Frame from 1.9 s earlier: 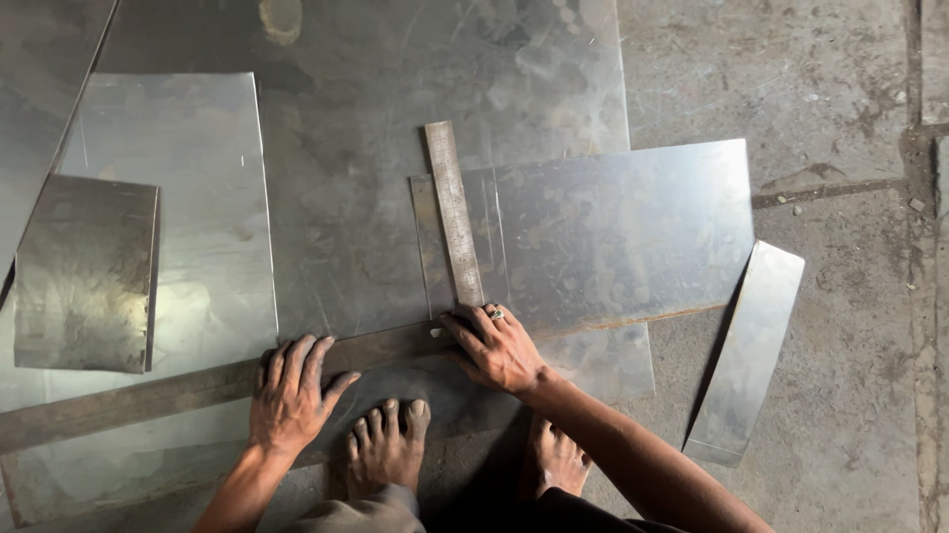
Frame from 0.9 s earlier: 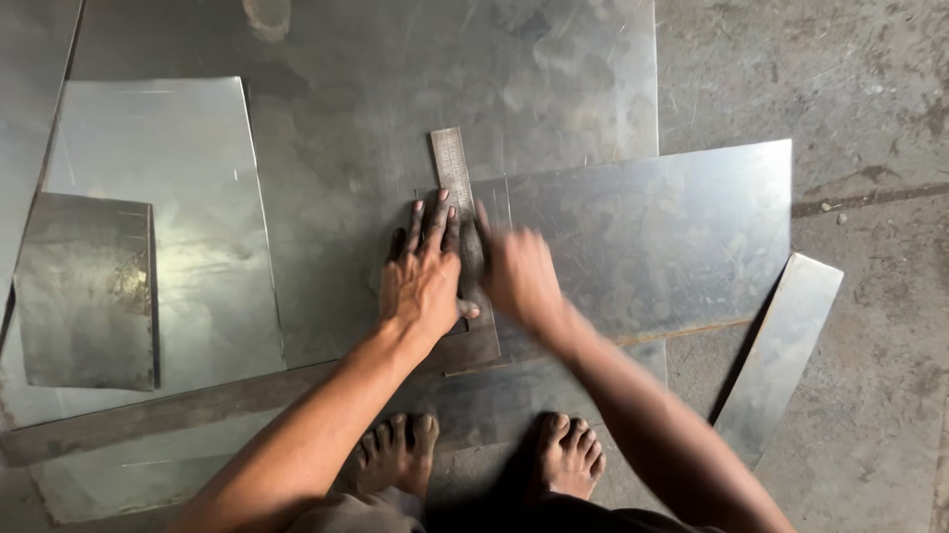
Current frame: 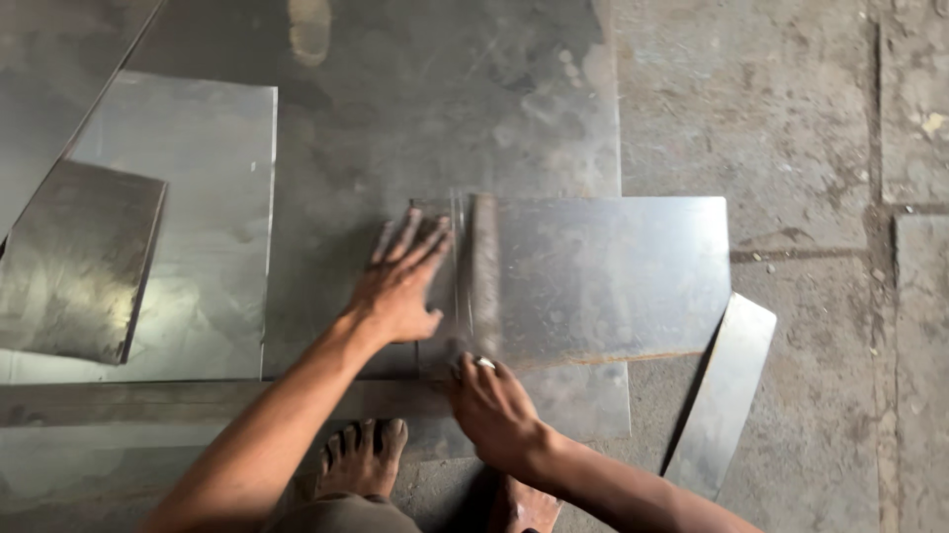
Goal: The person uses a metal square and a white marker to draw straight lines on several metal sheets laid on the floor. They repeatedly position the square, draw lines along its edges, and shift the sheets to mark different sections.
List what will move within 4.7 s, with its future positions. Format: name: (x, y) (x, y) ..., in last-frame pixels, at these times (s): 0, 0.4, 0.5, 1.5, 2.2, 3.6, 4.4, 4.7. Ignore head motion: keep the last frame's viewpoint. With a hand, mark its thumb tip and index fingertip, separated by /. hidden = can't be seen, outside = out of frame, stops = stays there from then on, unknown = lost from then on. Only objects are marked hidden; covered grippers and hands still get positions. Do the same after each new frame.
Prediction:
L-shaped metal square: (371, 400) (403, 436) (409, 430) (421, 286) (428, 286) (438, 282) (434, 275) (434, 271)
long metal sheet with a rusty edge: (571, 281) (475, 253) (454, 257) (448, 247) stops
left hand: (438, 315)/(442, 225) (352, 332)/(334, 199) (335, 335)/(313, 211) (373, 313)/(376, 274) (392, 310)/(395, 272) (396, 308)/(398, 270) (403, 296)/(407, 261) (406, 293)/(409, 258)
right hand: (479, 417)/(456, 376) (514, 452)/(514, 406) (522, 441)/(518, 404) (496, 285)/(522, 244) (489, 313)/(487, 299) (517, 306)/(515, 293) (461, 307)/(457, 294) (464, 325)/(466, 322)

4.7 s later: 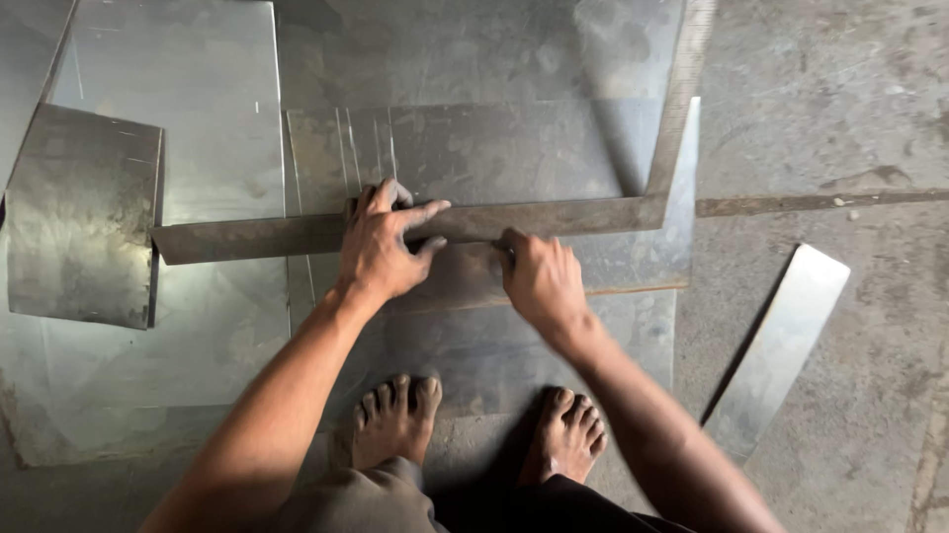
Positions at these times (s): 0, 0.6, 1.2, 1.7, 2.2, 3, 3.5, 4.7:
L-shaped metal square: (474, 222) (366, 320) (342, 312) (419, 244) (506, 209) (502, 213) (487, 177) (512, 102)
long metal sheet with a rusty edge: (489, 187) (489, 187) (489, 187) (451, 209) (418, 202) stops
left hand: (442, 246)/(446, 207) (310, 359)/(296, 299) (285, 344)/(255, 295) (373, 280)/(337, 248) (479, 233)/(475, 195) (477, 237)/(481, 196) (475, 188)/(460, 152) (490, 138)/(482, 87)
right hand: (503, 281)/(506, 277) (492, 329)/(484, 283) (460, 329)/(458, 286) (603, 263)/(650, 237) (593, 345)/(608, 315) (587, 249)/(589, 231) (541, 379)/(544, 372) (541, 289)/(538, 274)

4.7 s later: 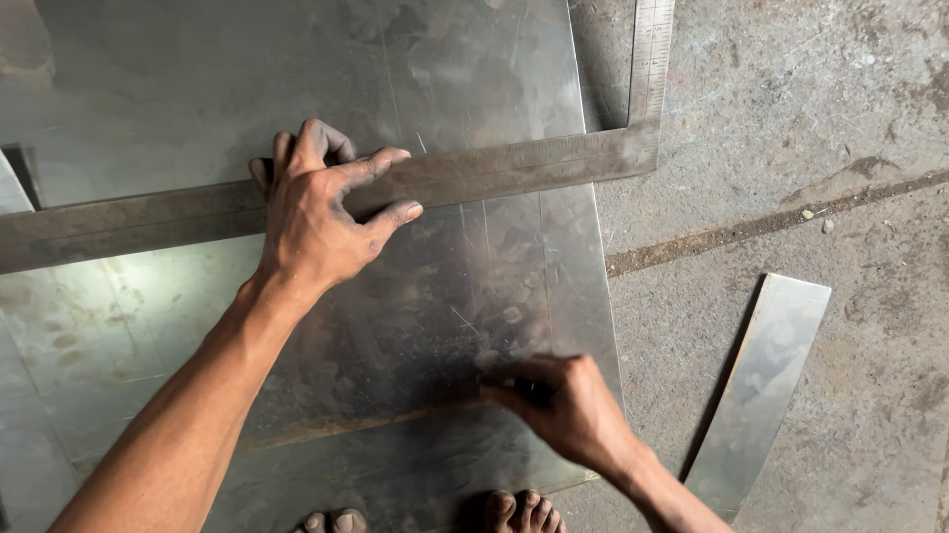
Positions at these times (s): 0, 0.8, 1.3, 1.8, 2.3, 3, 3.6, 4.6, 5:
L-shaped metal square: (437, 178) (431, 185) (394, 358) (376, 378) (377, 382) (369, 376) (352, 381) (360, 400) (344, 367)
small white marker: hidden hidden hidden (490, 370) (491, 377) (498, 366) hidden (517, 356) (610, 269)
left hand: (419, 220)/(401, 165) (413, 219)/(402, 168) (365, 390)/(357, 325) (315, 407)/(285, 359) (316, 408)/(287, 356) (323, 401)/(293, 354) (515, 325)/(540, 232) (344, 429)/(299, 354) (292, 454)/(241, 445)
right hand: (497, 385)/(493, 365) (521, 262)/(536, 245) (511, 377)/(534, 311) (498, 394)/(503, 343) (496, 392)/(505, 347) (506, 388)/(513, 342) (550, 345)/(568, 288) (537, 390)/(550, 354) (580, 275)/(595, 260)

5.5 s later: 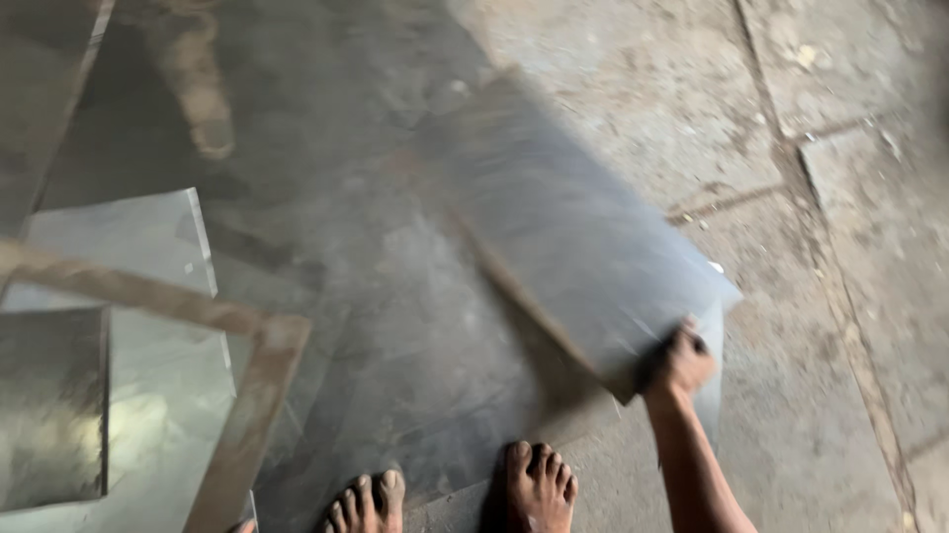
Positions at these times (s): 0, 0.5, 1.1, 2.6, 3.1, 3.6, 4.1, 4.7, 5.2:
L-shaped metal square: (252, 415) (401, 436) (490, 265) (528, 343) (386, 349) (366, 340) (378, 334) (380, 335) (377, 342)
small white marker: (591, 298) (672, 344) hidden (680, 445) (476, 368) (487, 381) stops
long metal sheet with a rusty edge: (571, 237) (706, 196) stops
wide light-grey metal sheet: (148, 370) (148, 370) (148, 370) (371, 235) (388, 220) stops
left hand: (386, 472)/(374, 482) (352, 504)/(325, 455) (210, 446)/(134, 433) (363, 320)/(325, 290) (327, 402)/(302, 384) (321, 380)/(304, 354) (326, 383)/(311, 355) stops
right hand: (684, 315)/(669, 328) (641, 355)/(650, 333) (473, 480)/(444, 479) (632, 434)/(651, 414) (477, 373)/(472, 332) (490, 385)/(483, 344) stops

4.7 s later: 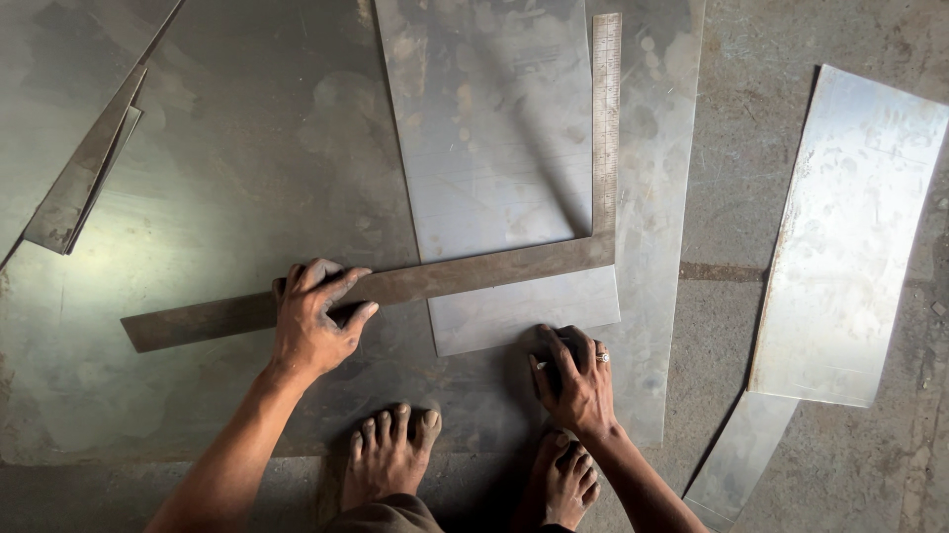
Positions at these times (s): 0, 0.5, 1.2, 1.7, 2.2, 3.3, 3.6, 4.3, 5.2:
L-shaped metal square: (437, 277) (432, 283) (436, 282) (437, 285) (450, 288) (478, 279) (481, 277) (487, 277) (403, 289)
small white marker: (538, 364) (536, 366) (539, 367) hidden hidden (552, 388) (560, 362) hidden (514, 255)
left hand: (373, 308)/(366, 276) (374, 311)/(366, 278) (375, 311)/(368, 279) (378, 315)/(372, 282) (406, 311)/(390, 280) (430, 302)/(423, 266) (433, 302)/(425, 267) (436, 302)/(431, 267) (335, 306)/(323, 274)
right hand: (538, 361)/(546, 324) (535, 362)/(545, 326) (538, 366)/(551, 328) (559, 475)/(533, 483) (567, 408)/(558, 385) (555, 405)/(554, 374) (564, 372)/(566, 350) (561, 310)/(559, 291) (490, 294)/(521, 253)

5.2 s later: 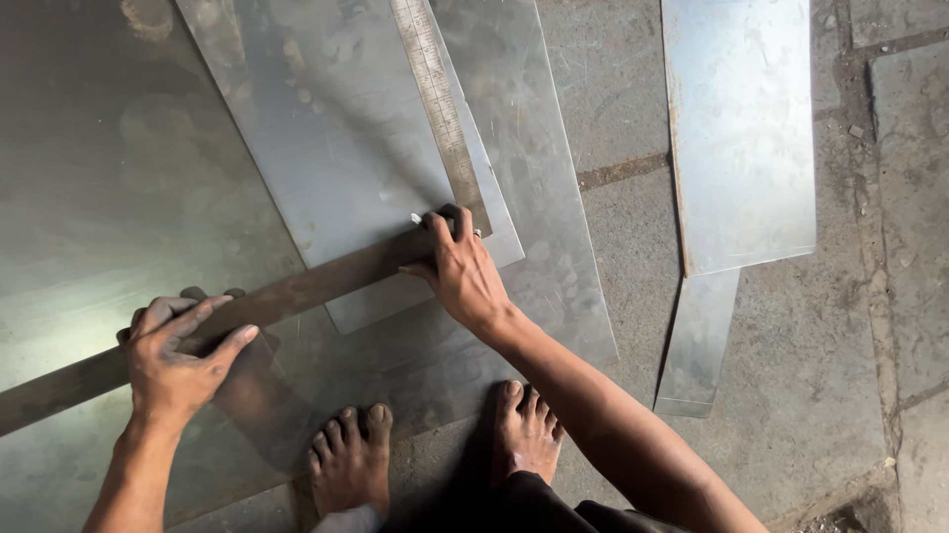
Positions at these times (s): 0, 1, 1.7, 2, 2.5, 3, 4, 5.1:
L-shaped metal square: (311, 289) (349, 277) (358, 273) (358, 262) (326, 183) (357, 151) (342, 165) (215, 229)
small white marker: (417, 219) (439, 228) hidden hidden hidden hidden hidden hidden
wide light-grey metal sheet: (356, 126) (356, 126) (356, 126) (356, 126) (356, 126) (356, 126) (329, 119) (372, 244)
left hand: (249, 328)/(222, 299) (313, 296)/(336, 257) (301, 286)/(334, 255) (312, 286)/(333, 243) (318, 211)/(295, 171) (334, 189)/(315, 146) (330, 194)/(304, 161) (222, 274)/(165, 260)
right hand: (404, 267)/(424, 215) (428, 266)/(435, 225) (379, 315)/(367, 294) (403, 398)/(409, 376) (402, 326)/(395, 312) (457, 360)/(451, 350) (516, 285)/(531, 255) (572, 260)/(557, 267)

